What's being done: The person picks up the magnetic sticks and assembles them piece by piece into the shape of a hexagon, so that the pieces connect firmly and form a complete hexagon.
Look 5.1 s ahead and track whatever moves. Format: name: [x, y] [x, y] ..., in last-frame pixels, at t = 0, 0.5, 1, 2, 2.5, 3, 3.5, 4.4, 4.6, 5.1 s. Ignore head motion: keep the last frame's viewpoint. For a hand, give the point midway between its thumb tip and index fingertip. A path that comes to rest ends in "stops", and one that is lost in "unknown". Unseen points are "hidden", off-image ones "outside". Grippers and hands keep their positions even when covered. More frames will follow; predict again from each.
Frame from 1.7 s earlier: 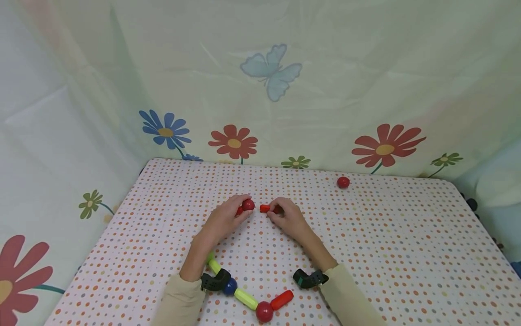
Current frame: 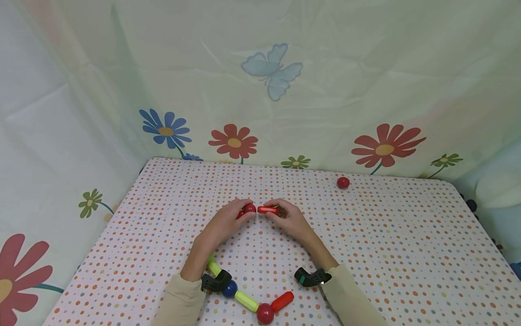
red magnetic stick: [267, 210] [265, 211] [265, 211] [279, 222] [280, 222] [279, 221] [277, 217] [278, 219] [278, 219] [280, 225]
red magnetic ball: [343, 183] [343, 183] [343, 183] [342, 183] [331, 189] [328, 190] [305, 211] [295, 222] [295, 223] [295, 231]
left hand: [265, 209] [265, 209] [265, 209] [278, 217] stops
right hand: [276, 211] [275, 211] [278, 208] [349, 186] [344, 189] [338, 190] [315, 210] [305, 223] [304, 224] [301, 230]

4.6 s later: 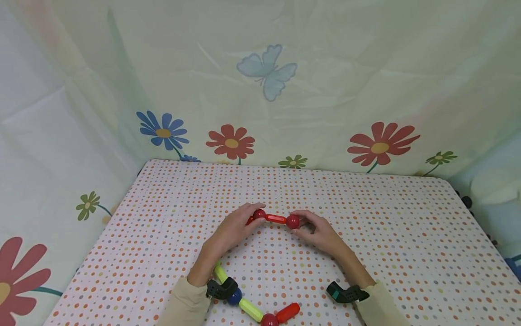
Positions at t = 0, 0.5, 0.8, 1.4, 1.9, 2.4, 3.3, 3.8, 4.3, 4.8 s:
chain of magnetic sticks and balls: [221, 273] [220, 272] [223, 278] [230, 253] [231, 252] [230, 253] [235, 251] [234, 251] [235, 251] [237, 237]
red magnetic stick: [276, 218] [278, 225] [278, 225] [288, 218] [289, 219] [289, 219] [287, 220] [287, 220] [285, 219] [288, 212]
red magnetic ball: [293, 222] [293, 230] [294, 230] [301, 225] [302, 229] [303, 229] [300, 232] [298, 233] [297, 233] [298, 226]
left hand: [276, 214] [275, 216] [253, 224] [261, 219] [286, 301] [293, 297] [302, 262] [299, 257] [243, 233] [244, 227]
right hand: [302, 223] [298, 229] [298, 229] [303, 222] [311, 214] [312, 214] [311, 217] [310, 221] [306, 231] [308, 228]

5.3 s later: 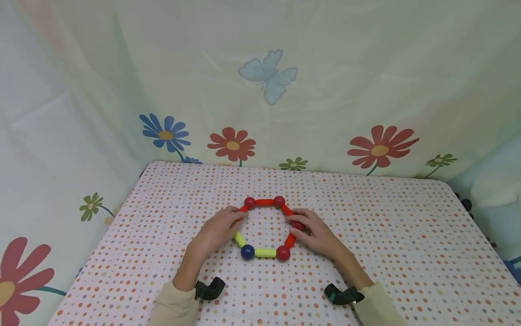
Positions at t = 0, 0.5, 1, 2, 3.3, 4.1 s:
left hand: [256, 219] [255, 220] [255, 220] [243, 217] stops
right hand: [299, 226] [300, 226] [301, 225] [310, 219] stops

